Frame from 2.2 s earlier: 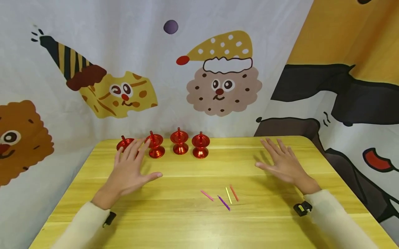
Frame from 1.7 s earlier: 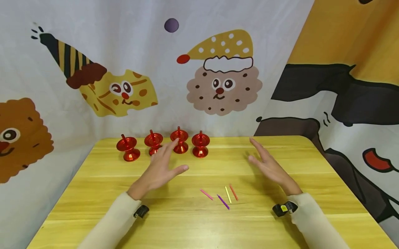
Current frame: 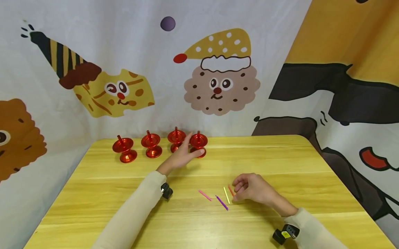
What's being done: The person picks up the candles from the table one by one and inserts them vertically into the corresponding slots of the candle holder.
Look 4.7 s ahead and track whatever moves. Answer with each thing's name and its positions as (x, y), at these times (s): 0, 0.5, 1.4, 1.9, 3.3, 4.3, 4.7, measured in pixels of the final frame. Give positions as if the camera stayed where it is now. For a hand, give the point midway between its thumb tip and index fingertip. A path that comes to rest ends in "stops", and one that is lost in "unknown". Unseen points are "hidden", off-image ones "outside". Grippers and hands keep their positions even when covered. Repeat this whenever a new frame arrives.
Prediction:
red metal candle holder: (198, 144) (198, 144) (199, 144) (199, 145) (207, 154) (213, 159) (215, 161)
thin red candle: (232, 192) (232, 192) (231, 191) (231, 190) (229, 173) (226, 151) (224, 146)
left hand: (199, 140) (199, 140) (199, 139) (200, 140) (208, 148) (215, 154) (218, 157)
right hand: (234, 194) (234, 196) (235, 196) (235, 195) (230, 175) (226, 154) (223, 148)

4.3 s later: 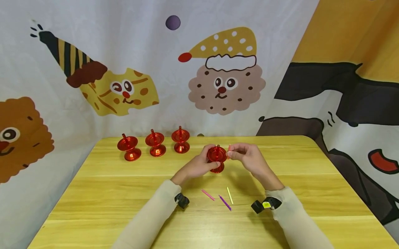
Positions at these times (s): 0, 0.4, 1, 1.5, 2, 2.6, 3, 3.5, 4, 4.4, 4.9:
red metal candle holder: (217, 158) (219, 161) (222, 163) stops
thin red candle: (229, 151) (228, 145) (229, 142) (228, 142) (228, 144) (227, 145) stops
left hand: (218, 154) (222, 157) (224, 159) (225, 159) (225, 160) (226, 160) (226, 160) (226, 159) (226, 159) (221, 159) (202, 140)
right hand: (230, 154) (227, 148) (229, 145) (228, 145) (228, 146) (228, 147) (227, 148) (227, 148) (224, 152) (219, 159) (219, 160)

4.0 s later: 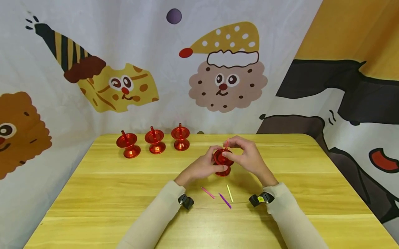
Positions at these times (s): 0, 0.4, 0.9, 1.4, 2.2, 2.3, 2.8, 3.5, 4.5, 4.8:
red metal candle holder: (223, 161) (224, 161) (224, 162) (230, 162) (242, 161) (244, 161) (248, 162) stops
red metal candle holder: (181, 137) (181, 137) (181, 137) (181, 137) (182, 136) (182, 136) (182, 137) (183, 139) (200, 153) (203, 156)
thin red candle: (226, 145) (227, 145) (227, 146) (234, 146) (248, 146) (250, 145) (256, 146) stops
left hand: (226, 158) (221, 157) (203, 138) (184, 133) (182, 131) (182, 131) (183, 130) (184, 133) (204, 147) (208, 150)
right hand: (225, 150) (219, 157) (220, 158) (226, 159) (239, 158) (241, 159) (246, 159) (249, 150) (256, 136) (245, 144)

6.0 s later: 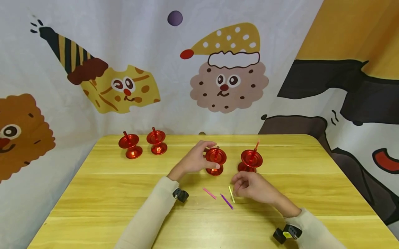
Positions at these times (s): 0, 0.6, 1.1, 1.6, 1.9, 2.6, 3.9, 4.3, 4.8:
thin yellow candle: (231, 194) (232, 193) (230, 193) (230, 188) (229, 179) (228, 156) (228, 142) stops
right hand: (234, 189) (232, 196) (235, 196) (234, 192) (234, 184) (231, 162) (228, 144) stops

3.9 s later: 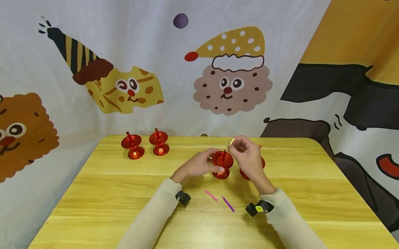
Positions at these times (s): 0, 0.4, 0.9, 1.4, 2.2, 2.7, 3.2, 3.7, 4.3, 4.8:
left hand: (225, 161) (225, 161) (225, 160) (225, 160) (225, 161) (226, 160) (228, 160) (230, 160) (218, 153) (180, 142)
right hand: (231, 146) (231, 146) (229, 147) (228, 149) (233, 160) (232, 189) (231, 198) (227, 206) (228, 208) (229, 209)

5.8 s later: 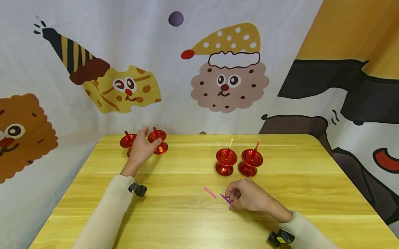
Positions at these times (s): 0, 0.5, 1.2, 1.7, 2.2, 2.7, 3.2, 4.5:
red metal candle holder: (159, 140) (159, 141) (160, 141) (165, 145) (170, 148) (176, 151) (183, 154) (197, 161)
thin purple candle: (226, 199) (225, 201) (226, 200) (226, 199) (227, 197) (225, 193) (223, 184) (214, 159)
left hand: (154, 133) (157, 133) (159, 134) (164, 138) (170, 141) (178, 145) (184, 149) (200, 155)
right hand: (230, 206) (231, 205) (232, 206) (231, 206) (231, 204) (229, 198) (228, 191) (214, 165)

